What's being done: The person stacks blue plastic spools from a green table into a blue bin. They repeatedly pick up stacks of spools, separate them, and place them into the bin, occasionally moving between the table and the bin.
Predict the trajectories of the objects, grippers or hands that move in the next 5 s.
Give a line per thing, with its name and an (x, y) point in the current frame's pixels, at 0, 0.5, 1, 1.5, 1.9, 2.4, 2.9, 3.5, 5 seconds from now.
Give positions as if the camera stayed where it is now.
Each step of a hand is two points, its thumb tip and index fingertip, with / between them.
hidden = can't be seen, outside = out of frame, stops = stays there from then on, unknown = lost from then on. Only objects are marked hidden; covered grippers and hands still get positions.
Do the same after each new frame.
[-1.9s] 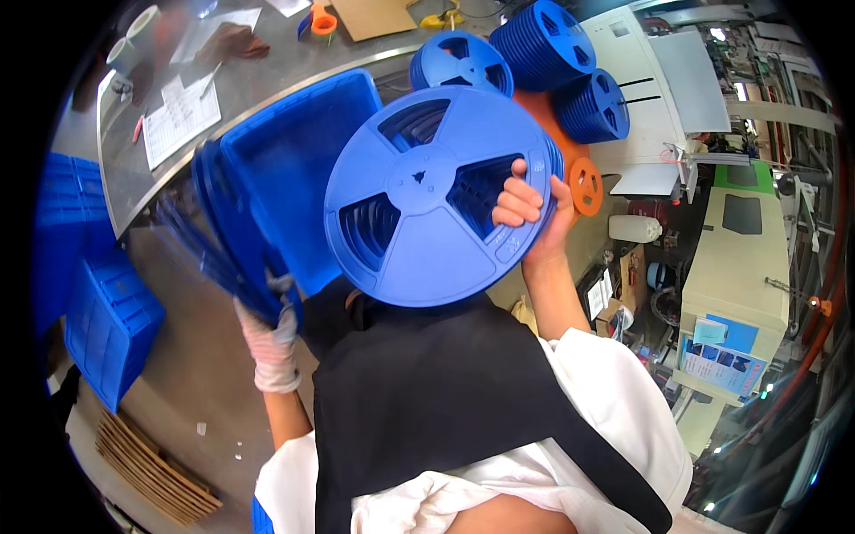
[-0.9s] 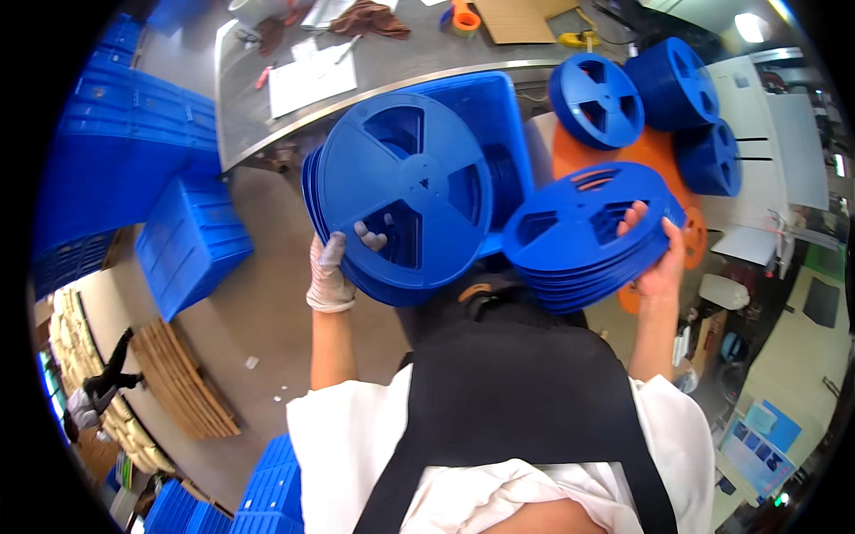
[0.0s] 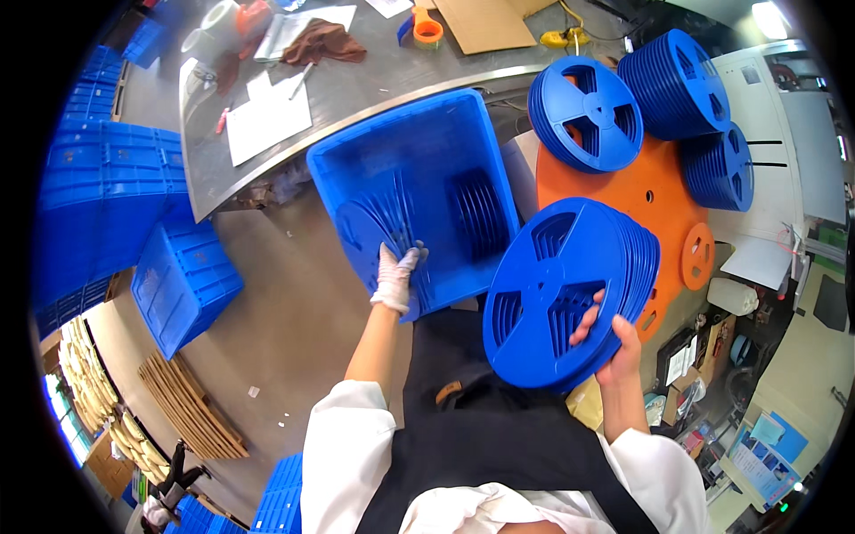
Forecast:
small stack of blue plastic spools: (383, 240) (466, 202) (454, 213) (458, 218) (451, 206) stops
thick stack of blue plastic spools: (568, 291) (575, 248) (568, 238) (543, 244) (547, 265) (545, 306) (586, 326) (552, 322) (574, 306)
left hand: (413, 250)/(401, 237) (482, 235)/(465, 224) (456, 235)/(447, 228) (455, 236)/(446, 230) (441, 269)/(432, 237) (433, 357)/(457, 340) (339, 353)/(348, 334) (380, 361)/(368, 348) (265, 333)/(285, 315)
right hand: (620, 316)/(601, 293) (631, 294)/(607, 267) (619, 287)/(597, 261) (599, 287)/(577, 268) (648, 288)/(617, 278) (690, 302)/(645, 284) (678, 335)/(649, 324) (712, 369)/(686, 367) (684, 322)/(648, 323)

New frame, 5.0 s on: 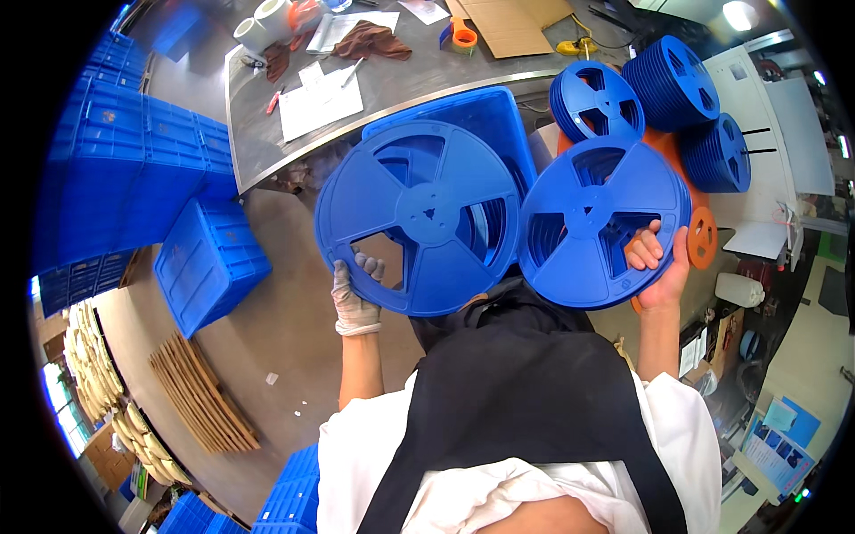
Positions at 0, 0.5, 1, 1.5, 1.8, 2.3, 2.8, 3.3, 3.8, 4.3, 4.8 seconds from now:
thick stack of blue plastic spools: (601, 220) (608, 201) (579, 222) (601, 205) (602, 222) (602, 193) (578, 214) (568, 218) (405, 215) (390, 236) (388, 199)
left hand: (336, 260)/(353, 250) (411, 278)/(411, 258) (481, 288)/(494, 270) (403, 256)/(408, 236) (359, 284)/(360, 264) (404, 269)/(409, 241) (471, 282)/(477, 248) (482, 298)/(488, 273) (353, 281)/(354, 260) (373, 256)/(376, 239) (454, 278)/(457, 251)
right hand: (683, 226)/(657, 226) (724, 252)/(696, 248) (691, 200)/(662, 206) (656, 183)/(625, 184) (673, 206)/(648, 207) (718, 232)/(693, 225) (698, 206)/(668, 204) (651, 159)/(609, 161) (654, 215)/(634, 220) (692, 221)/(668, 205) (689, 218)/(662, 202)

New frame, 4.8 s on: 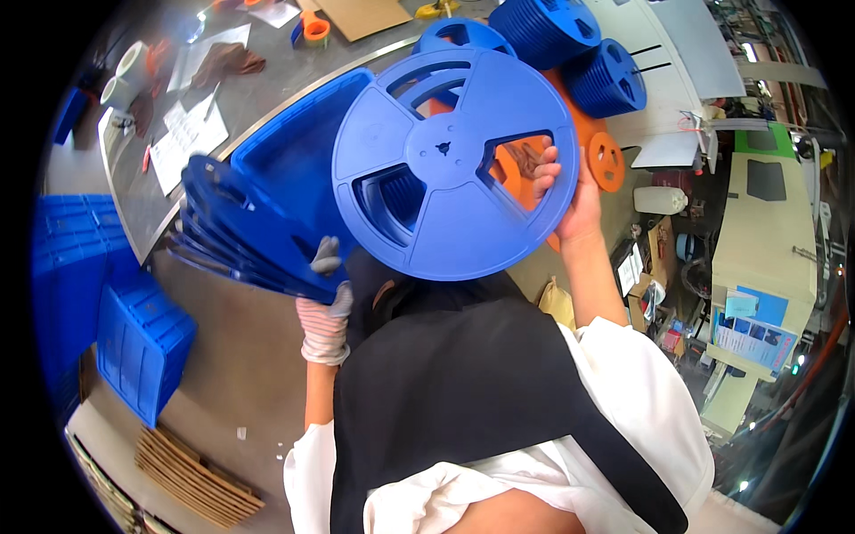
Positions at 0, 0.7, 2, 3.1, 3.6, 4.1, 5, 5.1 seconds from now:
thick stack of blue plastic spools: (254, 230) (299, 218) (297, 254) (315, 242) (332, 178) (354, 180) (349, 188) (349, 185)
stack of blue plastic spools: (462, 36) (462, 36) (462, 36) (462, 36) (462, 36) (462, 36) (440, 48) (448, 50)
left hand: (344, 287)/(337, 259) (386, 287)/(379, 242) (250, 330)/(255, 301) (302, 276)/(299, 255) (336, 224)/(333, 204) (363, 218)/(363, 200) (354, 224)/(339, 224) (354, 228)/(340, 226)
right hand: (582, 149)/(546, 141) (505, 81)/(455, 90) (615, 183)/(582, 157) (389, 253)/(393, 222) (357, 208)/(353, 185) (375, 201)/(371, 198) (443, 111)/(451, 89) (442, 113)/(449, 91)

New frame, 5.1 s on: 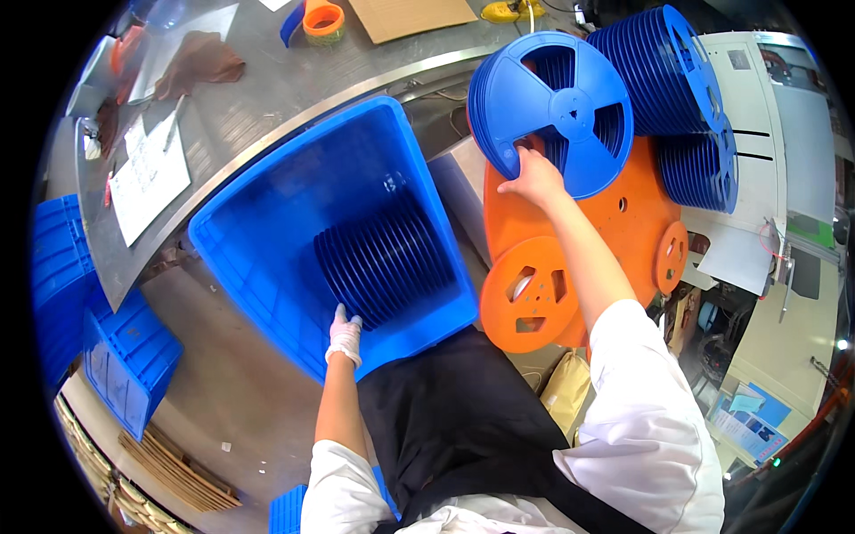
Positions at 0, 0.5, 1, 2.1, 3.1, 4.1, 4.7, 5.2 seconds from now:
thick stack of blue plastic spools: (353, 272) (353, 298) hidden hidden hidden hidden hidden hidden
stack of blue plastic spools: (552, 115) (566, 176) outside (632, 508) outside (579, 516) outside outside
left hand: (358, 319)/(341, 306) (335, 382)/(321, 361) outside outside outside outside outside outside
right hand: (503, 189)/(518, 151) (595, 235)/(584, 214) (663, 518)/(626, 527) (738, 517)/(713, 526) (761, 513)/outside (741, 494)/(713, 527) outside unknown

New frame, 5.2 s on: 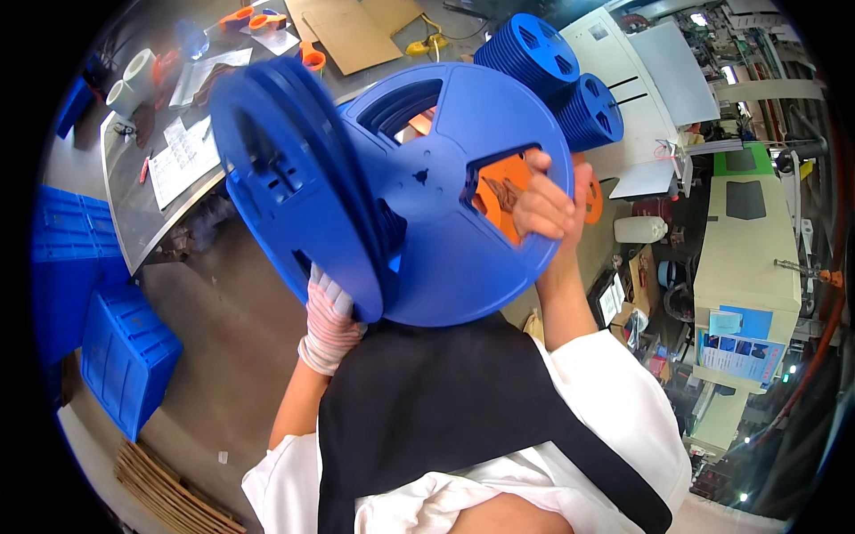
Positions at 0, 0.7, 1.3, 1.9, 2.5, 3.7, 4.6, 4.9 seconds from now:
stack of blue plastic spools: (441, 191) (312, 240) (319, 285) (264, 228) (348, 231) (273, 247) (289, 252) (319, 238)
left hand: (359, 289)/(365, 265) (263, 290)/(274, 272) (256, 303)/(268, 291) (355, 301)/(349, 254) (385, 312)/(383, 281) (237, 341)/(232, 314) (273, 288)/(282, 263) (281, 271)/(290, 244)
right hand: (595, 164)/(553, 163) (517, 159)/(498, 169) (599, 195)/(552, 174) (586, 184)/(544, 165) (492, 119)/(448, 133) (594, 195)/(574, 186) (581, 172)/(551, 161) (522, 192)/(494, 179)

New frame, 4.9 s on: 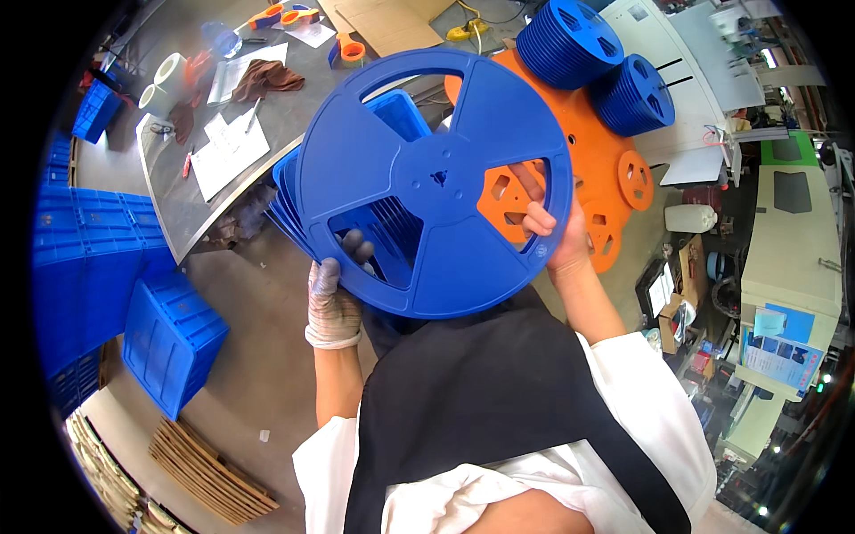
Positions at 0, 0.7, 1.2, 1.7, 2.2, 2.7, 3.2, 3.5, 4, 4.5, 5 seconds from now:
stack of blue plastic spools: (367, 227) (411, 229) (404, 244) (407, 236) (402, 231) (359, 253) (372, 218) (360, 239) (370, 237) (364, 218) (365, 201)
left hand: (329, 259)/(338, 233) (359, 285)/(364, 254) (347, 288)/(351, 262) (347, 304)/(350, 274) (340, 305)/(343, 274) (345, 248)/(343, 234) (373, 256)/(372, 225) (320, 292)/(328, 259) (284, 319)/(294, 282) (289, 283)/(300, 248) (382, 226)/(377, 217)
right hand: (571, 177)/(542, 164) (444, 279)/(416, 194) (428, 275)/(405, 208) (443, 229)/(459, 163) (498, 195)/(482, 198) (588, 146)/(552, 140) (385, 280)/(371, 232) (477, 207)/(471, 200) (462, 192)/(422, 201) (465, 188)/(439, 201) (484, 231)/(479, 240)

